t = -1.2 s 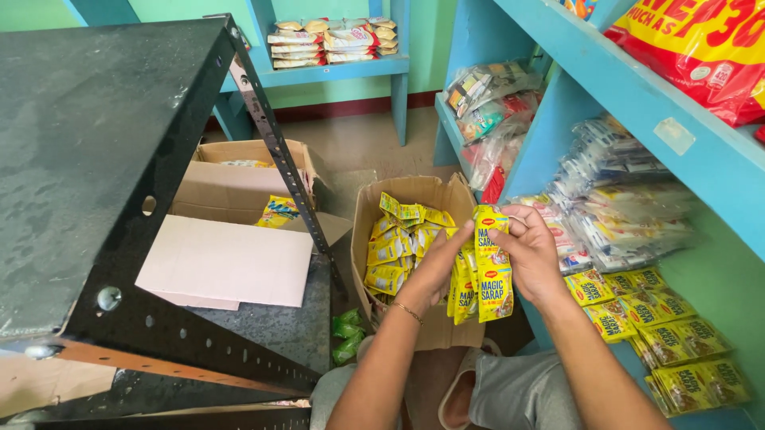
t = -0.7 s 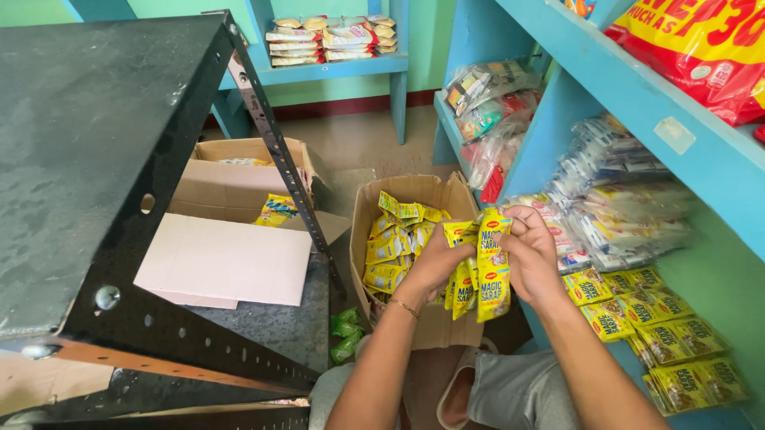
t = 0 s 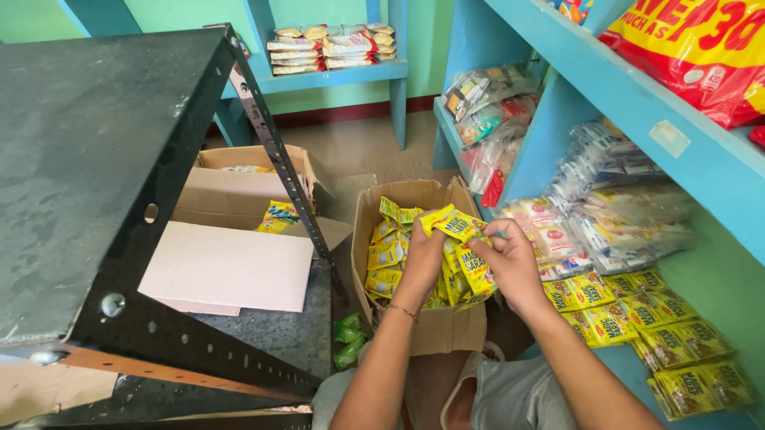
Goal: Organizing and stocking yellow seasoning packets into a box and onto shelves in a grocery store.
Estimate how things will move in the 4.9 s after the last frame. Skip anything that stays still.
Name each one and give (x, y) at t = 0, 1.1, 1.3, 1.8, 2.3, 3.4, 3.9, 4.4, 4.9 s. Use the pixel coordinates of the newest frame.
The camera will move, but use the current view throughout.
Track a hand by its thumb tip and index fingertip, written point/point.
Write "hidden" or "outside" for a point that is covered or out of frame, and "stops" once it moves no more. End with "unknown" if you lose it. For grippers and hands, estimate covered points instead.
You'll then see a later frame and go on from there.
bunch of yellow Magic Sarap seasoning packets: (461, 248) (450, 240) (454, 239) (465, 242) (452, 239) (438, 235) (437, 224) (458, 228) (429, 239)
left hand: (442, 227)/(442, 214) (426, 213)/(430, 200) (436, 217)/(440, 201) (477, 235)/(441, 195) (450, 214)/(439, 199) (412, 208)/(397, 202) (433, 211)/(421, 198) (432, 208)/(440, 211) (426, 211)/(452, 210)
right hand: (475, 242)/(484, 232) (473, 246)/(473, 223) (462, 249)/(459, 236) (474, 239)/(465, 227) (456, 255)/(458, 232) (491, 258)/(475, 226) (474, 240)/(476, 227) (461, 245)/(475, 225) (492, 236)/(484, 219)

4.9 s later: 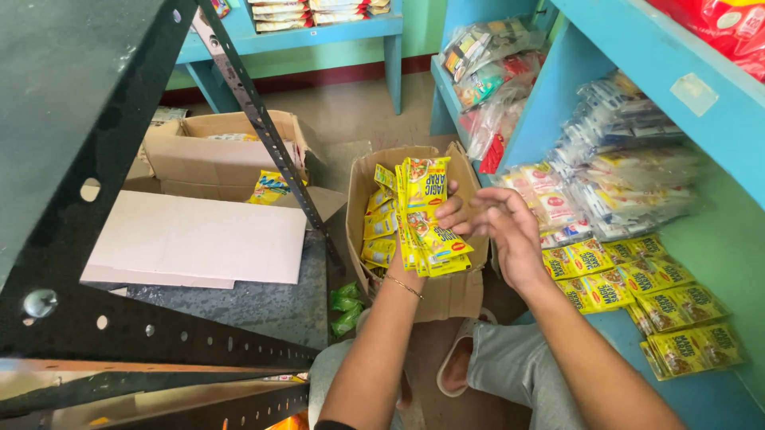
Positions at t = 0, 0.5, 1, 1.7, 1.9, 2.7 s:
bunch of yellow Magic Sarap seasoning packets: (427, 216) (424, 204) (439, 200) (413, 195) (469, 207) (506, 212)
left hand: (423, 187)/(451, 185) (384, 188)/(433, 186) (421, 181)/(445, 181) (425, 185)/(415, 176) (482, 221)/(439, 180) (502, 262)/(481, 185)
right hand: (493, 212)/(484, 194) (431, 247)/(456, 189) (441, 245)/(465, 188) (459, 220)/(464, 194) (480, 208)/(437, 213) (527, 187)/(515, 182)

